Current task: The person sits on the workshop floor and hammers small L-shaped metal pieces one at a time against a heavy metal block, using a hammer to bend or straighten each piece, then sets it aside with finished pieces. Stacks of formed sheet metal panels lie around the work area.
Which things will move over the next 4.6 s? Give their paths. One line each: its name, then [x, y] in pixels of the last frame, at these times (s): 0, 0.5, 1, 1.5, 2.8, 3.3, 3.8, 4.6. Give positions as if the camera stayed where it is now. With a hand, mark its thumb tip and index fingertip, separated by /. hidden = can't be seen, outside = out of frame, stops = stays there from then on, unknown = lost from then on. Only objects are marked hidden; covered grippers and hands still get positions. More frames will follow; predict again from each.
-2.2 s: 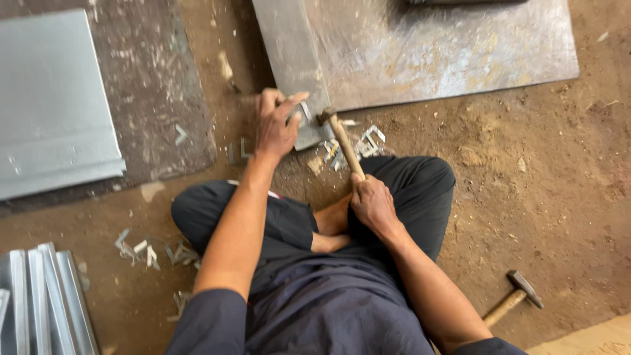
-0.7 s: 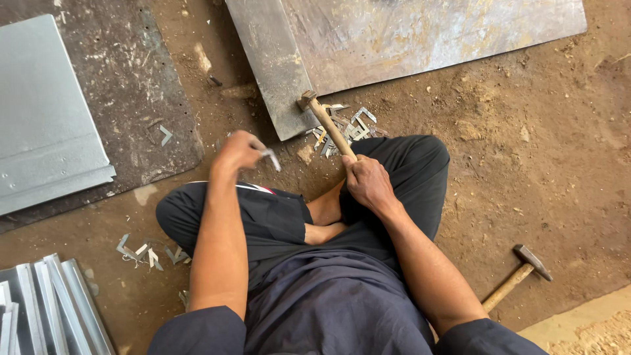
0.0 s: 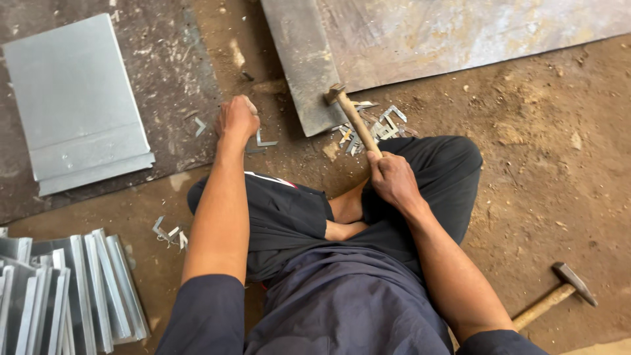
wooden-handled hammer: [356, 120] [355, 120] [354, 118] [358, 120] [359, 129] [360, 128] [347, 131] [341, 110]
small L-shaped metal piece: [261, 141] [266, 151] [289, 129] [318, 101] [322, 96] [317, 104] [318, 99] [321, 104]
left hand: [254, 120]/[256, 116] [258, 131]/[254, 123] [299, 86]/[300, 82] [305, 98]/[301, 97] [313, 103]/[308, 92] [309, 104]/[304, 85] [312, 114]/[304, 114] [311, 114]/[304, 115]
right hand: [369, 154]/[380, 171] [370, 152]/[379, 170] [369, 151]/[380, 168] [371, 152]/[383, 168] [372, 168]/[380, 184] [371, 164]/[381, 184] [366, 165]/[376, 181] [360, 142]/[368, 149]

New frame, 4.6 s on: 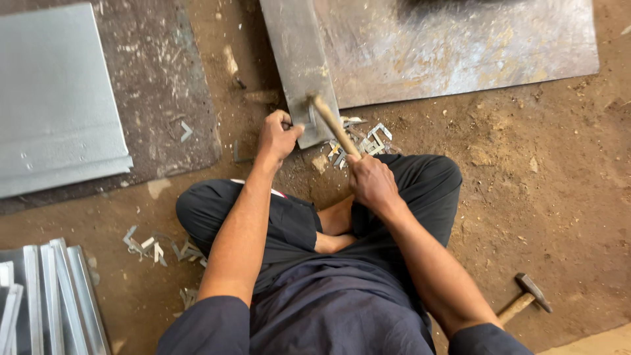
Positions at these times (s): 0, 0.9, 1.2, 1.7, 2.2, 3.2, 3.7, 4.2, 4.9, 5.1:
wooden-handled hammer: [334, 126] [332, 150] [331, 147] [332, 147] [334, 147] [354, 141] [353, 139] [343, 126] [338, 104] [341, 110]
small L-shaped metal piece: [237, 157] [237, 157] [237, 157] [238, 155] [290, 122] [314, 99] stops
left hand: [302, 127]/[294, 127] [279, 90]/[272, 77] [226, 138]/[218, 129] [227, 141]/[223, 134] [267, 109]/[259, 111] [295, 103]/[293, 107] [303, 114]/[295, 109] [303, 120]/[293, 119] stops
right hand: [351, 158]/[358, 165] [342, 186]/[351, 200] [342, 182]/[352, 198] [344, 184]/[356, 201] [344, 180]/[353, 195] [359, 173]/[363, 193] [359, 176]/[367, 192] [355, 167]/[364, 179] [351, 144]/[356, 157] [353, 147]/[363, 165]

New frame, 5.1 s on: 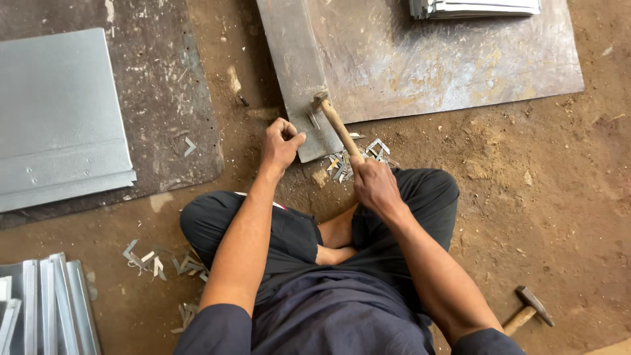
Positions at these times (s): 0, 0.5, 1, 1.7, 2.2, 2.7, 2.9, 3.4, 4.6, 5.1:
wooden-handled hammer: [339, 127] [351, 161] [351, 156] [341, 147] [342, 161] [336, 175] [334, 175] [333, 169] [342, 171] [337, 174]
small L-shaped metal piece: [314, 120] [304, 124] [314, 118] [308, 126] [312, 124] [355, 127] hidden hidden hidden hidden
bunch of small metal pieces: [185, 316] [185, 316] [185, 316] [185, 316] [185, 316] [185, 316] [185, 316] [185, 316] [207, 308] [176, 306]
left hand: [304, 134]/[294, 135] [303, 128]/[300, 124] [304, 126]/[296, 124] [302, 124]/[299, 120] [299, 124]/[297, 120] [339, 121]/[348, 113] [335, 121]/[336, 100] [147, 272]/[109, 267] [218, 313]/[204, 305] [185, 301]/[177, 295]
right hand: [351, 163]/[361, 179] [362, 193]/[368, 210] [360, 187]/[369, 206] [355, 182]/[365, 196] [359, 195]/[369, 207] [348, 193]/[348, 222] [348, 199]/[348, 226] [347, 196]/[347, 221] [358, 197]/[358, 223] [351, 198]/[352, 225]

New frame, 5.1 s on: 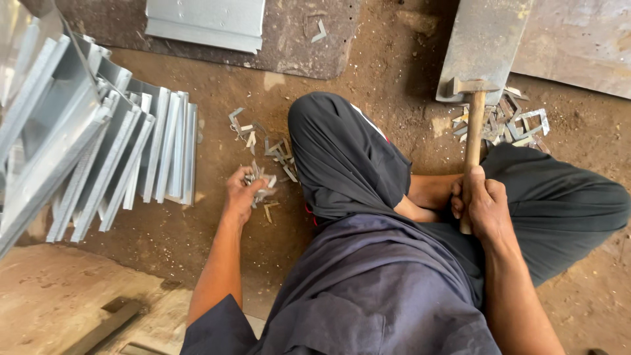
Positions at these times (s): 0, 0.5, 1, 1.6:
bunch of small metal pieces: [259, 183] [362, 44] [395, 72] [387, 76]
left hand: [265, 182]/[261, 173] [363, 49]/[362, 28] [392, 80]/[392, 64] [393, 52]/[396, 54]

